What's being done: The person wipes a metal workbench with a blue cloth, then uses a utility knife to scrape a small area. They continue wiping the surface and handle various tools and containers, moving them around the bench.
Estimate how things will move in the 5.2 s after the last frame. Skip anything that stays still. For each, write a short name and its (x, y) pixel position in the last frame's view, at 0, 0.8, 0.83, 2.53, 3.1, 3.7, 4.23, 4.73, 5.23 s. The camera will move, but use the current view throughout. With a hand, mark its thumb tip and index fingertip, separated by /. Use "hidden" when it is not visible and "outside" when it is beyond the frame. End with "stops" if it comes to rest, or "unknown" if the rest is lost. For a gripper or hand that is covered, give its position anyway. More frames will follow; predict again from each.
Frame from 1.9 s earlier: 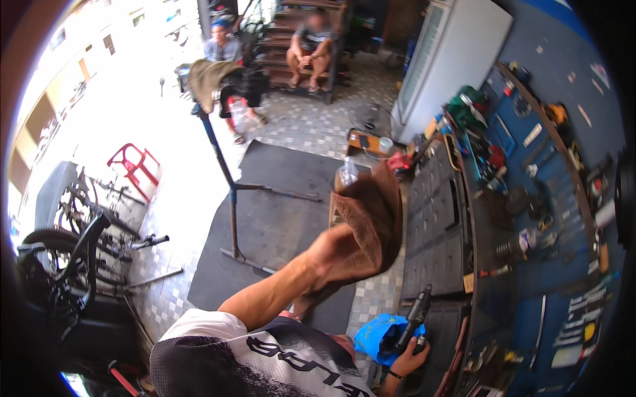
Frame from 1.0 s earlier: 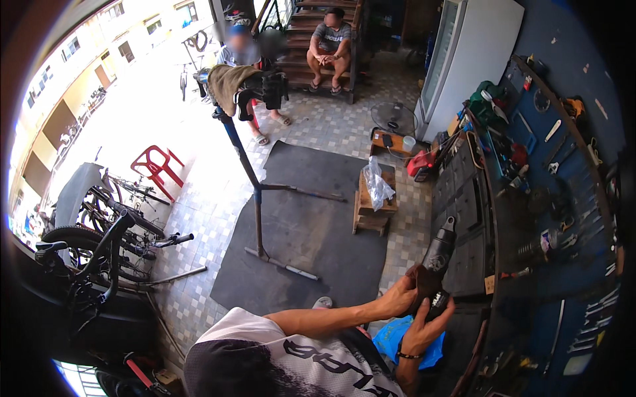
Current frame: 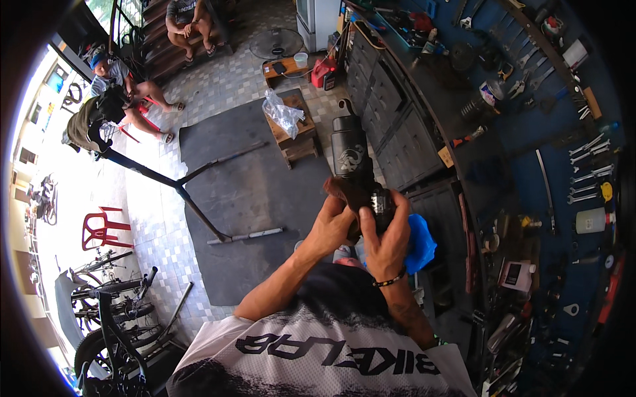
large brown cloth: (348, 192) (315, 144) (314, 139) (398, 133) (400, 150) (415, 152) (398, 168) (395, 228) (433, 227)
black bicycle shock absorber: (355, 167) (320, 196) (315, 194) (484, 199) (488, 205) stops
round container with gray band: hidden hidden hidden (486, 246) (494, 252) (504, 261) (448, 244) (416, 222) (432, 242)
left hand: (356, 198)/(362, 188) (272, 126)/(286, 114) (265, 123)/(273, 110) (396, 108)/(407, 126) (391, 108)/(409, 127) (408, 115)/(426, 137) (407, 127)/(411, 146) (410, 220)/(410, 220) (424, 234)/(427, 227)
right hand: (363, 208)/(388, 191) (335, 238)/(352, 211) (331, 238)/(349, 210) (480, 206)/(485, 217) (498, 251)/(498, 255) (507, 265)/(503, 266) (462, 243)/(449, 250) (429, 220)/(431, 223) (445, 252)/(439, 254)

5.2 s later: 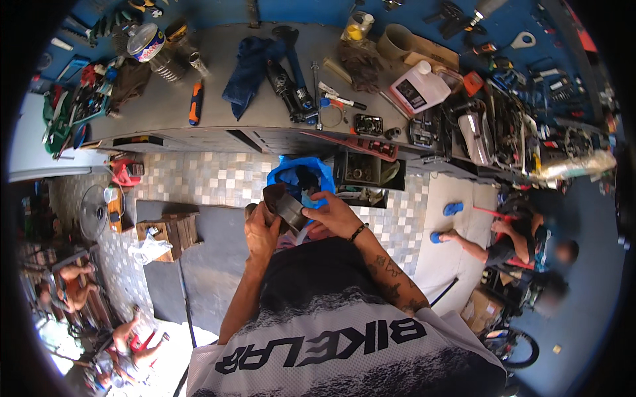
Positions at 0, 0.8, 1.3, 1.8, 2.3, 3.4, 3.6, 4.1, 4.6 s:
large brown cloth: (274, 198) (289, 212) (300, 195) (294, 209) (280, 240) (257, 279) (248, 274) (234, 245) (259, 233)
round container with gray band: (289, 210) (329, 209) hidden hidden hidden hidden hidden hidden hidden
white jug of pink fluid: (418, 89) (418, 89) (418, 89) (418, 89) (418, 89) (312, 17) (317, 15) stops
crumpled stained brown rag: (360, 66) (360, 66) (360, 66) (360, 66) (360, 66) (360, 66) (360, 66) (375, 48) (273, 199)
left hand: (276, 215)/(269, 209) (302, 221)/(294, 212) (303, 196)/(296, 191) (287, 208)/(278, 204) (238, 256)/(240, 234) (229, 306)/(239, 270) (217, 302)/(229, 266) (210, 278)/(217, 249) (255, 234)/(263, 212)
right hand: (303, 211)/(311, 201) (337, 214)/(324, 194) unknown

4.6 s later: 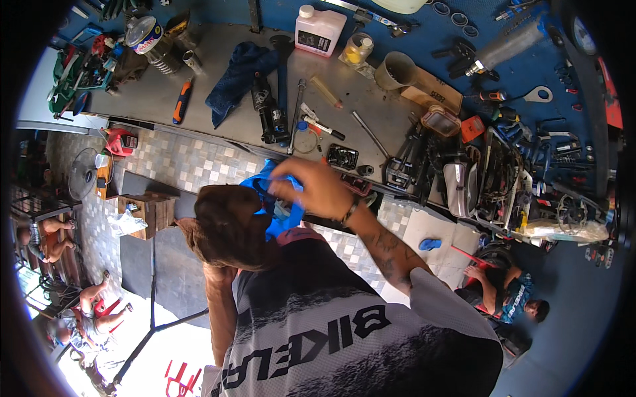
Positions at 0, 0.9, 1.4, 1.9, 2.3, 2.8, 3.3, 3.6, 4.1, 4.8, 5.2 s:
large brown cloth: (214, 243) (204, 267) (195, 263) (200, 254) (199, 258) (201, 258) (201, 255) (200, 255) (200, 256) (200, 251) (194, 256)
crumpled stained brown rag: (233, 213) (224, 239) (210, 238) (221, 229) (218, 234) (219, 233) (220, 232) (221, 231) (218, 232) (219, 228) (213, 230)
steel socket extension bar: (371, 134) (297, 110) (293, 106) stops
white marker with black cap: (325, 128) (321, 125) (319, 124) (320, 112) (319, 109) (322, 109) (332, 101) (331, 101) (339, 109) stops
small red-handled tool: (315, 129) (319, 130) (321, 131) (321, 119) (321, 113) (326, 114) (324, 111) (327, 113) (348, 152) (350, 153) (354, 137)
small black parts tray: (342, 157) (342, 157) (342, 157) (342, 157) (342, 157) (342, 157) (342, 157) (342, 157) (342, 157) (341, 156) (345, 138)
left hand: (209, 244)/(222, 224) (193, 264)/(202, 242) (188, 258)/(199, 238) (190, 251)/(204, 231) (192, 254)/(206, 234) (192, 254)/(205, 234) (193, 250)/(207, 231) (193, 252)/(207, 232) (193, 251)/(206, 232) (191, 249)/(206, 229) (186, 253)/(199, 233)
right hand: (288, 184)/(287, 168) (289, 103)/(294, 101) (319, 136)/(329, 132) (321, 125)/(329, 118) (316, 116)/(330, 112) (332, 110)/(334, 103) (327, 115)/(329, 104) (325, 116)/(329, 105) (346, 150)/(346, 145) (353, 166)/(346, 141) (353, 149)/(353, 125)

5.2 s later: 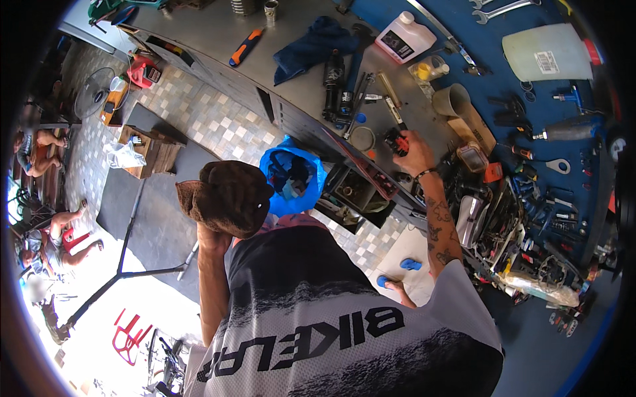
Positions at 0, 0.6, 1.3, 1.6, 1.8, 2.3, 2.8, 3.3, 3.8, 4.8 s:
large brown cloth: (207, 210) (184, 207) (179, 187) (194, 180) (200, 178) (195, 193) (182, 206) (197, 194) (216, 204) (208, 213)
crumpled stained brown rag: (237, 189) (210, 187) (204, 175) (224, 168) (229, 166) (223, 177) (203, 191) (222, 184) (248, 190) (234, 199)
small red-handled tool: (401, 144) (282, 52) (253, 64) stops
small black parts tray: (396, 142) (277, 53) (254, 64) stops
left hand: (200, 204)/(219, 186) (179, 199)/(196, 183) (172, 184)/(192, 171) (188, 173)/(207, 162) (193, 173)/(214, 163) (189, 188)/(207, 175) (174, 202)/(191, 186) (186, 193)/(202, 178) (200, 199)/(217, 185) (200, 207)/(216, 193)
right hand: (395, 154)/(402, 133) (273, 69)/(297, 51) (326, 80)/(336, 76) (385, 134)/(390, 129) (395, 143)/(399, 139) (399, 153)/(403, 149) (249, 70)/(252, 67) (390, 114)/(400, 109) (319, 173)/(326, 162) (440, 61)/(467, 57)

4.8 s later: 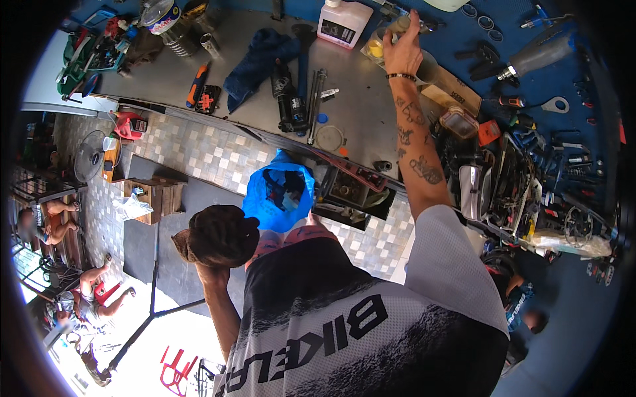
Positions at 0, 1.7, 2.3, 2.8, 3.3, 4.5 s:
large brown cloth: (204, 246) (218, 236) (219, 239) (206, 265) (212, 257) (206, 251)
crumpled stained brown rag: (225, 228) (244, 224) (238, 221) (218, 244) (232, 237) (221, 233)
clear bottle of yellow oil: (382, 42) (404, 102) (425, 114) stops
small clear plastic packet: (380, 61) (380, 61) (380, 61) (363, 52) (271, 192) hidden
left hand: (195, 243)/(207, 226) (205, 237)/(218, 219) (209, 237)/(219, 220) (199, 258)/(205, 243) (202, 257)/(207, 242) (197, 250)/(207, 233)
right hand: (385, 32)/(410, 17) (400, 96)/(426, 78) (373, 68)/(378, 56) (363, 61)/(371, 53) (271, 199)/(272, 186) (309, 87)/(320, 87)

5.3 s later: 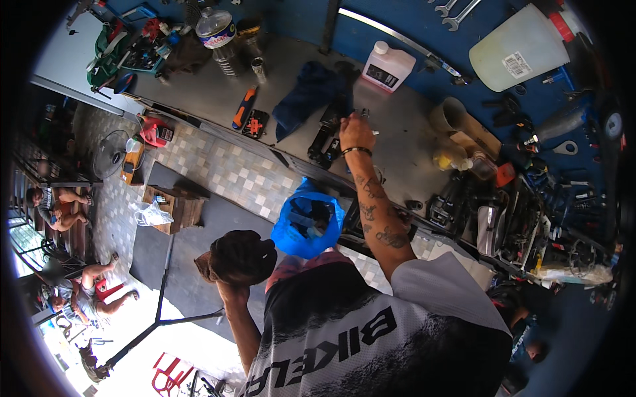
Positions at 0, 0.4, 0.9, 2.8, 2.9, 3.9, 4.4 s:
large brown cloth: (227, 266) (226, 259) (227, 260) (228, 259) (228, 259) (281, 244) (272, 259)
white jug of pink fluid: (388, 67) (388, 67) (388, 67) (389, 89) (389, 89) (391, 82) (391, 82)
crumpled stained brown rag: (243, 252) (245, 245) (246, 248) (249, 246) (249, 246) (300, 237) (294, 248)
left hand: (217, 263)/(228, 248) (215, 254)/(226, 241) (216, 257)/(228, 243) (216, 254)/(229, 240) (216, 255)/(228, 241) (266, 238)/(280, 222) (261, 253)/(274, 238)
right hand: (337, 121)/(351, 121) (341, 126)/(355, 126) (341, 119)/(352, 125) (375, 71)/(402, 54) (374, 77)/(402, 54) (442, 194)/(455, 191) (447, 193)/(457, 188)

